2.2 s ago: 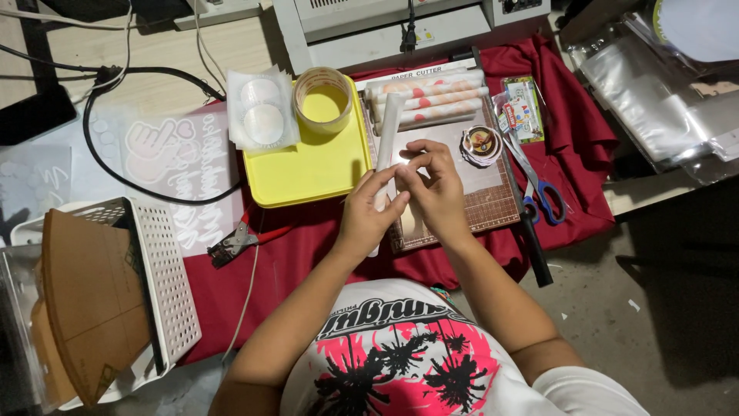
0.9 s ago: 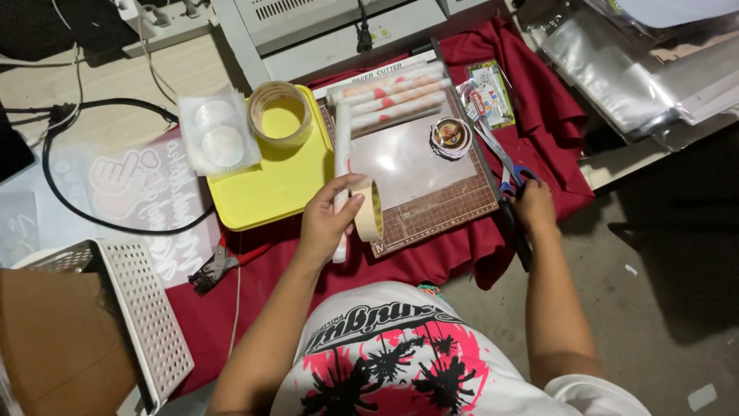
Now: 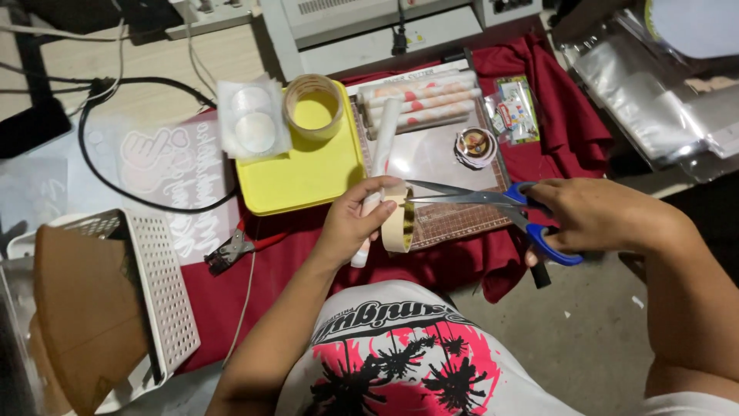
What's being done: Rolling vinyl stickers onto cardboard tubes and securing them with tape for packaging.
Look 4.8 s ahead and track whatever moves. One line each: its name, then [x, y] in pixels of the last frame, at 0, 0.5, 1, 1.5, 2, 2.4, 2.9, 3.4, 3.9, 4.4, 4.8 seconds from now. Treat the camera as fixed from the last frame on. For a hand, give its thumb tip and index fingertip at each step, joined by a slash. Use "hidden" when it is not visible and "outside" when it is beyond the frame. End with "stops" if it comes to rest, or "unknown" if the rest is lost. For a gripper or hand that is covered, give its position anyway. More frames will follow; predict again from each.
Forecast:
blue-handled scissors: [499, 201] [484, 192] [484, 191] [485, 191] [511, 168] [541, 168] stops
beige masking tape roll: [397, 220] [388, 223] [389, 224] [391, 223] [389, 222] [382, 195] stops
rolled white vinyl sticker tube: [375, 183] [374, 181] [376, 182] [378, 183] [373, 183] [416, 182] [418, 184] [414, 180] [418, 183] [425, 180] [408, 177]
left hand: [394, 207]/[397, 185] [393, 208]/[397, 185] [395, 208]/[399, 183] [396, 209]/[400, 185] [391, 203]/[391, 180] [407, 205]/[426, 187] [417, 205]/[433, 185] [415, 202]/[430, 184] [417, 209]/[432, 180] [419, 204]/[423, 187] [404, 198]/[406, 166]
right hand: [528, 257]/[522, 190] [526, 229]/[506, 179] [517, 229]/[504, 185] [537, 210]/[515, 191] [541, 200]/[541, 161] [536, 196]/[558, 183] [452, 199]/[455, 186] [435, 193]/[433, 188] [464, 189]/[466, 184] [449, 172]/[460, 151] [424, 164]/[438, 138]

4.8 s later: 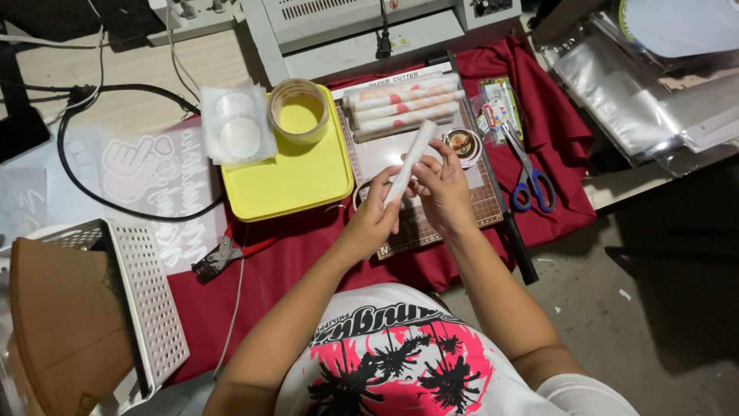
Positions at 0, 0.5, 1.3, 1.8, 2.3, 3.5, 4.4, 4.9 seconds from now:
rolled white vinyl sticker tube: [402, 179] [400, 172] [399, 183] [380, 172] [381, 171] [394, 176] [401, 188] [409, 114]
left hand: [399, 200]/[399, 169] [397, 200]/[393, 166] [383, 198]/[409, 203] [371, 194]/[389, 196] [372, 196]/[376, 184] [379, 208]/[392, 213] [391, 219]/[395, 205] [351, 203]/[347, 187]
right hand: [417, 166]/[430, 140] [406, 163]/[428, 132] [407, 160]/[428, 123] [419, 172]/[416, 175] [391, 195]/[390, 194] [384, 200]/[387, 173] [392, 199]/[383, 197] [410, 130]/[404, 105]

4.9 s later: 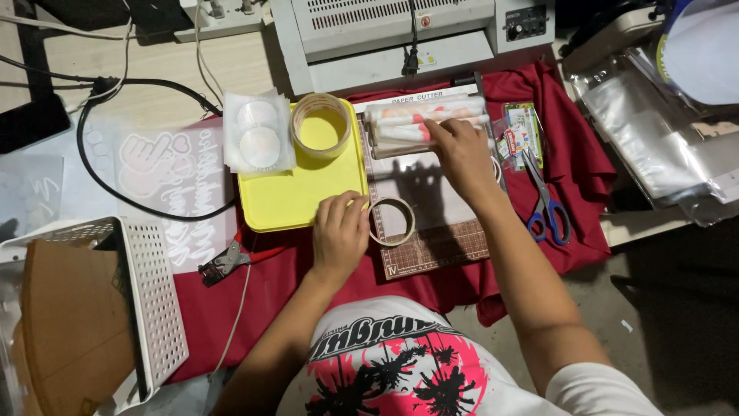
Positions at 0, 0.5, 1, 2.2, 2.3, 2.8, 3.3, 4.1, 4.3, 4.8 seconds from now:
translucent finger-heart vinyl sticker sheet: [176, 194] [176, 194] [176, 194] [171, 192] [171, 192] [163, 189] [163, 186] [146, 171] [74, 151] [214, 151]
left hand: [365, 213]/[363, 198] [362, 218]/[356, 202] [371, 223]/[364, 219] [239, 191]/[218, 177] [234, 192]/[219, 177] [230, 181]/[222, 182] [221, 183]/[218, 186] [200, 174]/[203, 192] [159, 163]/[163, 167] [301, 168]/[291, 165]
right hand: [431, 147]/[428, 122] [429, 148]/[433, 126] [341, 192]/[338, 187] [333, 189]/[331, 180] [334, 189]/[331, 180] [330, 186]/[329, 178] [328, 186]/[327, 177] [327, 188]/[328, 181] [326, 188]/[328, 181] [319, 213]/[326, 172]

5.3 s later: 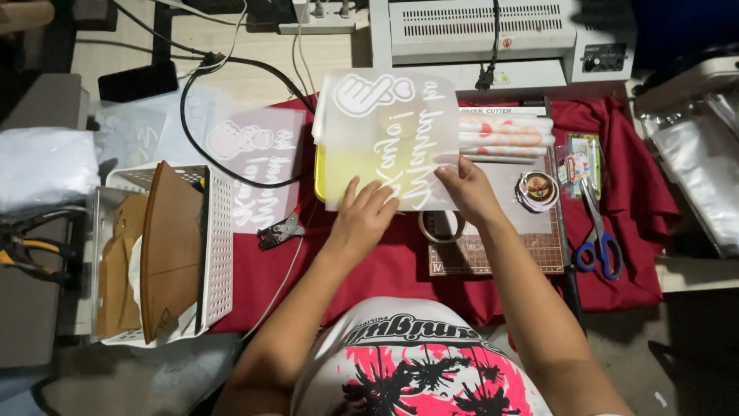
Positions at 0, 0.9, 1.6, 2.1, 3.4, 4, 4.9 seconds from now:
translucent finger-heart vinyl sticker sheet: [390, 139] [382, 139] [379, 140] [376, 139] [379, 137] [379, 141] [376, 151]
left hand: [393, 221]/[396, 201] [379, 195]/[386, 186] [375, 204]/[375, 193] [373, 196]/[368, 190] [362, 195]/[365, 184] [364, 195]/[364, 186] [366, 207]/[368, 193]
right hand: [439, 168]/[434, 161] [408, 207]/[407, 192] [414, 205]/[402, 191] [413, 198]/[400, 187] [406, 196]/[403, 185] [408, 198]/[403, 188] [409, 201]/[405, 189]

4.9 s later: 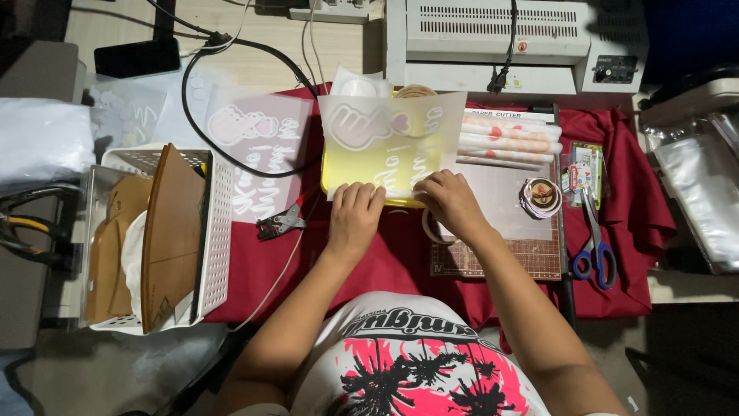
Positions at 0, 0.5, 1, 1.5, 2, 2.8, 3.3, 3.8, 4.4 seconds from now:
translucent finger-heart vinyl sticker sheet: [390, 146] [388, 145] [390, 147] [388, 153] [386, 155] [390, 162] [388, 165] stops

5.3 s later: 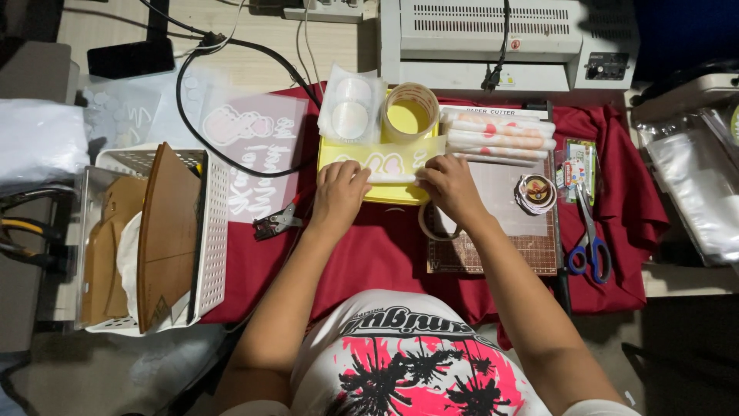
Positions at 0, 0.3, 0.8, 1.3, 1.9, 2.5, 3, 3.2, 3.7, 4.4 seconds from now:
translucent finger-heart vinyl sticker sheet: [383, 165] [384, 165] [387, 171] [387, 171] [390, 161] [396, 163] [404, 170] [413, 181] [408, 175] [344, 148]
left hand: [369, 188]/[369, 172] [364, 179]/[367, 173] [362, 176]/[368, 164] [365, 180]/[367, 163] [362, 169]/[365, 156] [374, 174]/[374, 156] [376, 179]/[385, 161] [391, 194]/[398, 180] [380, 182]/[377, 160] [319, 121]/[336, 126]
right hand: [420, 186]/[419, 175] [419, 182]/[421, 174] [423, 175]/[426, 169] [422, 175]/[420, 164] [428, 166]/[429, 156] [438, 160]/[434, 149] [448, 166]/[449, 154] [460, 163]/[458, 150] [454, 176]/[453, 169] [416, 211]/[416, 198]

